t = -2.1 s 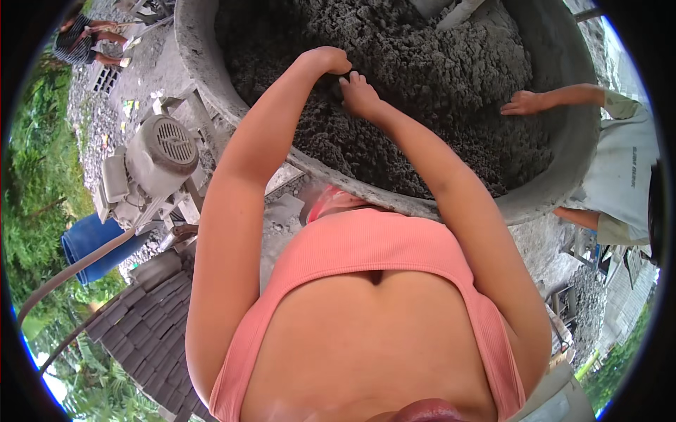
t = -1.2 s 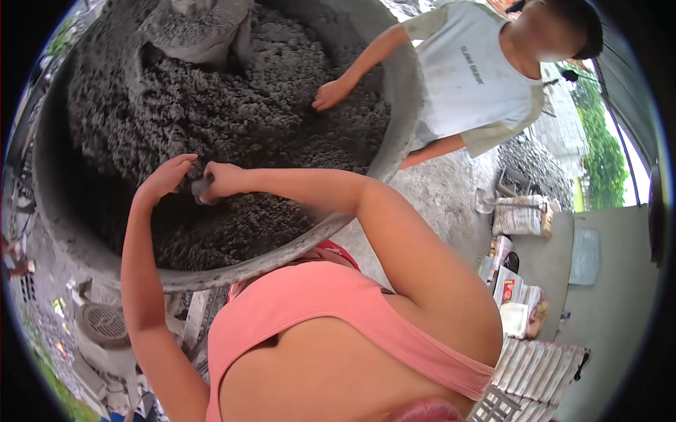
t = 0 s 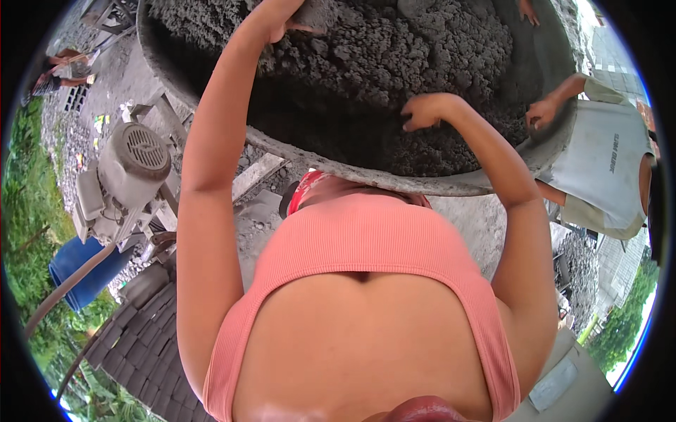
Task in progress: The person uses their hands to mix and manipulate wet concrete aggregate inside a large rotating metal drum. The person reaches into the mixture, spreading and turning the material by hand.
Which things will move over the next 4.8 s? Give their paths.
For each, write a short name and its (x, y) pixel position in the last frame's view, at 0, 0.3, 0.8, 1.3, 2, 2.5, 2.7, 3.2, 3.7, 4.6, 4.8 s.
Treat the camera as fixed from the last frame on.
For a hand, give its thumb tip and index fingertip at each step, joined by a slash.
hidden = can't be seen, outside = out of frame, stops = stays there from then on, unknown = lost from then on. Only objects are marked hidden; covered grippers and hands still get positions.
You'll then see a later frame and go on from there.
large round gray concrete lump: (314, 15) (320, 18) (294, 6) (279, 2) (300, 51) (303, 55) (293, 63) (288, 62) (289, 60) (318, 83) (322, 89)
left hand: outside outside outside outside (328, 14)/(324, 27) (327, 23)/(318, 40) (319, 37)/(304, 50) (318, 39)/(303, 46) (319, 35)/(301, 44) (354, 61)/(338, 76) (360, 74)/(341, 87)
right hand: (402, 123)/(405, 116) (422, 140)/(431, 127) (463, 95)/(472, 69) (463, 107)/(488, 78) (433, 110)/(427, 90) (403, 127)/(408, 121) (394, 110)/(399, 106) (437, 79)/(439, 73) (463, 85)/(467, 82) (438, 108)/(442, 102) (439, 121)/(446, 111)

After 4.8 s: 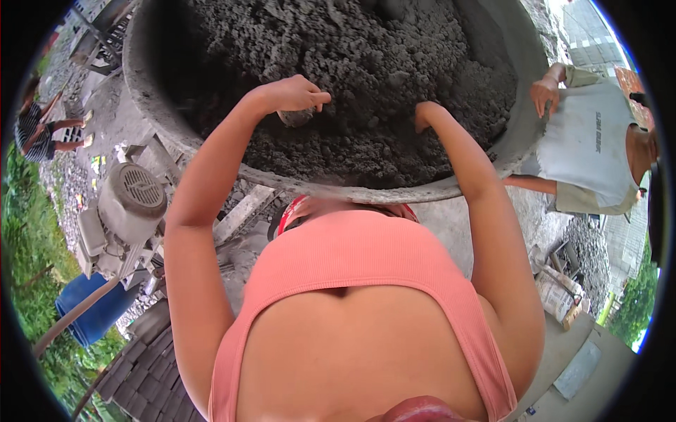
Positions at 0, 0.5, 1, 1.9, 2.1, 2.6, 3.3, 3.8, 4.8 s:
large round gray concrete lump: (296, 114) (317, 156) (365, 108) hidden hidden hidden hidden hidden hidden
small gray concrete lump: hidden (393, 170) (383, 129) hidden hidden hidden hidden hidden hidden
left hand: (329, 95)/(314, 109) (354, 134)/(344, 158) (378, 96)/(374, 99) (214, 113)/(199, 99) (214, 106)/(199, 90) (214, 113)/(200, 102) (283, 3)/outside (296, 75)/(297, 74) (283, 77)/(283, 77)
right hand: (418, 129)/(425, 119) (400, 176)/(395, 163) (387, 98)/(369, 108) unknown

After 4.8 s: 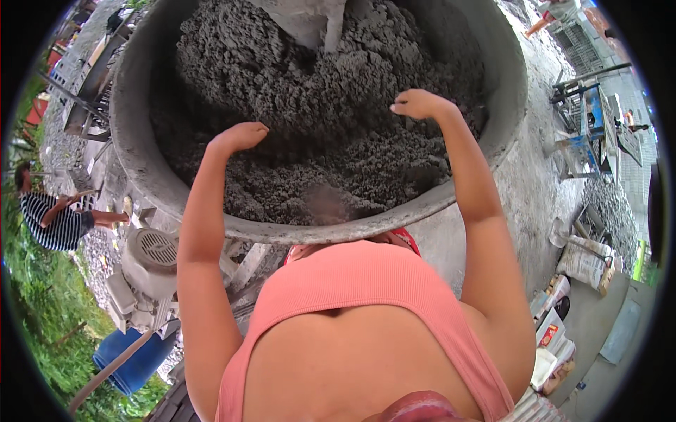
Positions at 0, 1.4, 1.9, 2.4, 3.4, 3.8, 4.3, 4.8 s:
left hand: (263, 128)/(264, 127) (249, 119)/(253, 115) (188, 84)/(187, 76) (160, 101)/(165, 89) (157, 139)/(170, 124) (167, 158)/(179, 141) (201, 119)/(213, 114) (264, 149)/(268, 146)
right hand: (392, 107)/(397, 100) (374, 124)/(377, 114) (375, 122)/(377, 108) (326, 108)/(324, 80) (420, 33)/(414, 27) (451, 16)/(451, 16) (400, 94)/(406, 79) (383, 131)/(387, 122)

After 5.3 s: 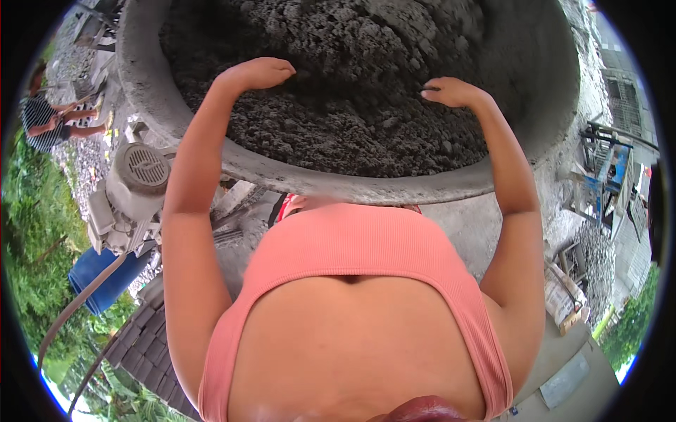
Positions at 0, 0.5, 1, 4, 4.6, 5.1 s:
left hand: (287, 70)/(292, 66) (283, 75)/(286, 74) (282, 73)/(285, 74) (85, 85)/(105, 37) (256, 32)/(263, 24) (287, 65)/(289, 62)
right hand: (423, 92)/(427, 84) (409, 98)/(414, 88) (412, 92)/(418, 89) (515, 78)/(535, 30) (422, 104)/(424, 68) (415, 87)/(423, 72)

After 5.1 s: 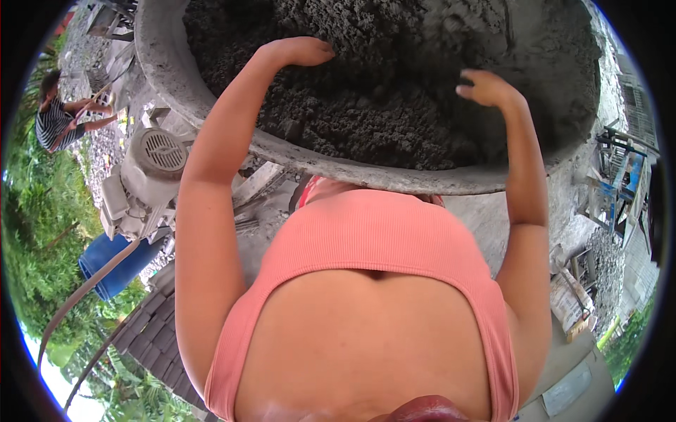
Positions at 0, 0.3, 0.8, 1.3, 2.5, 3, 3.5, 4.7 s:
left hand: (329, 50)/(329, 48) (319, 55)/(318, 54) (324, 58)/(326, 55) (324, 73)/(335, 53) (291, 26)/(292, 7) (285, 26)/(286, 8) (260, 3)/outside (337, 137)/(350, 91)
right hand: (458, 83)/(464, 69) (407, 106)/(408, 91) (420, 107)/(421, 94) (416, 109)/(419, 98) (415, 107)/(416, 94) (416, 89)/(419, 62) (409, 75)/(422, 37) (456, 63)/(469, 58)

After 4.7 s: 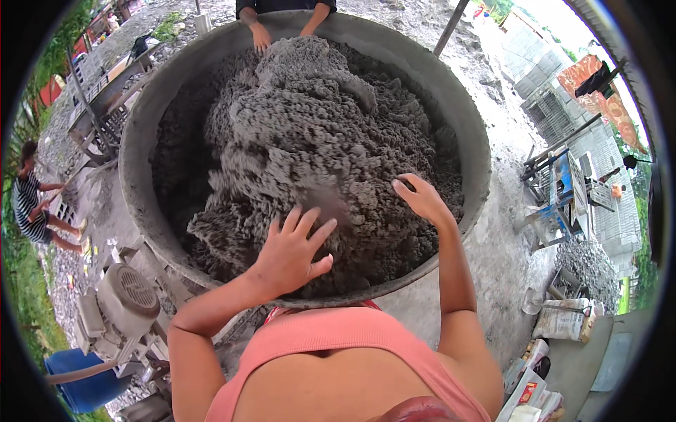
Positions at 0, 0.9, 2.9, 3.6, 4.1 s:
left hand: (327, 256)/(331, 219) (316, 222)/(324, 202) (283, 208)/(284, 202) (287, 210)/(288, 206) (281, 176)/(287, 162)
right hand: (393, 182)/(400, 174) (369, 249)/(360, 235) (342, 237)/(344, 229) (341, 239)/(341, 227) (337, 227)/(334, 215)

